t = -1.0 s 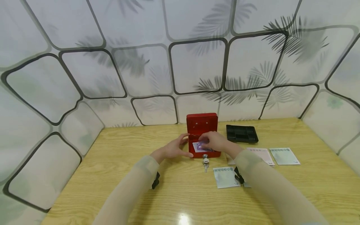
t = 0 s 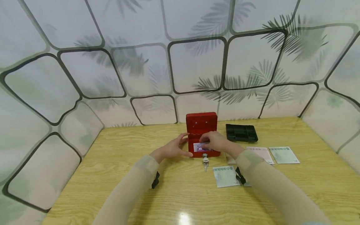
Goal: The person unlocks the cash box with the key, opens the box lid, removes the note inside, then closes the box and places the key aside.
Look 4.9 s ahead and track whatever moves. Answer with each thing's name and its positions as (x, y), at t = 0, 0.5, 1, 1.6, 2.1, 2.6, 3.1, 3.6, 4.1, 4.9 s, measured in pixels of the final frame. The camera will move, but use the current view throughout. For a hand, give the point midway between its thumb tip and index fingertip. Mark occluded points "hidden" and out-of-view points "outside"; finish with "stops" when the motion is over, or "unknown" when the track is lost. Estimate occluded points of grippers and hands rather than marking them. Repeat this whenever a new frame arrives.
purple monster banknote: (201, 148) (201, 146) (202, 147) (202, 144) (203, 146) (202, 147) (203, 145) (208, 138) (227, 143) (277, 163)
right hand: (200, 145) (200, 143) (200, 143) (201, 139) (201, 141) (201, 142) (201, 139) (207, 131) (227, 135) (274, 153)

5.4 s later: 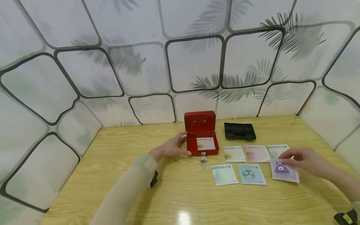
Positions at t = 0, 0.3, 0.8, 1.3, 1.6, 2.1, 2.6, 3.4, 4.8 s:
right hand: (281, 161) (276, 166) (275, 167) (274, 165) (262, 155) (228, 144) (208, 136) (201, 141) (200, 141)

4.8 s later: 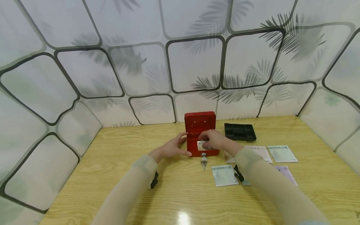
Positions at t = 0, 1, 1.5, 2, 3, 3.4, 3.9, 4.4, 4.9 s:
beige banknote: (204, 146) (206, 144) (207, 140) (222, 136) (291, 160) (309, 166) (314, 174) stops
right hand: (200, 142) (200, 140) (201, 133) (217, 128) (284, 147) (299, 153) (302, 162) (300, 166) (298, 164)

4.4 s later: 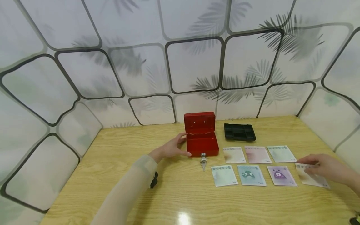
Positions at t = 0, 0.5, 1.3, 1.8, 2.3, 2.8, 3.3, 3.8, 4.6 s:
black coin tray: (240, 132) (240, 132) (240, 132) (240, 132) (235, 132) (235, 132) (235, 132) (237, 130) (224, 135)
right hand: (300, 166) (297, 164) (269, 142) (247, 130) (237, 130) (237, 133) (237, 133) (239, 132) (225, 137)

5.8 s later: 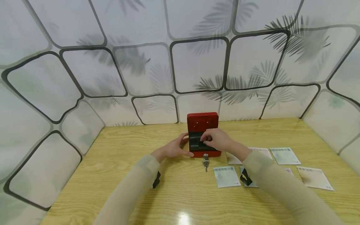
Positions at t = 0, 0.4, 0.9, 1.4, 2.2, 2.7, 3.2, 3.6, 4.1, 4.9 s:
red cash box: (203, 134) (203, 134) (203, 134) (203, 134) (203, 134) (203, 134) (203, 134) (204, 135) (204, 138) (205, 143)
right hand: (203, 142) (203, 144) (203, 144) (203, 145) (215, 124) (216, 112) (214, 115) (215, 121) (215, 135) (216, 148)

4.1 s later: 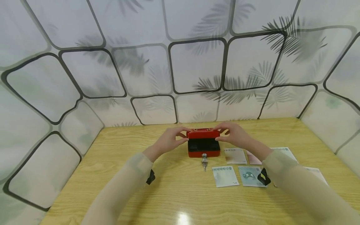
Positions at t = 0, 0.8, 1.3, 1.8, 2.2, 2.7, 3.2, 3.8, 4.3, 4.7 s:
left hand: (190, 135) (191, 149) (191, 150) (194, 141) (195, 138) stops
right hand: (214, 135) (214, 148) (213, 148) (214, 148) (213, 148) (213, 147) (208, 161) (204, 162) stops

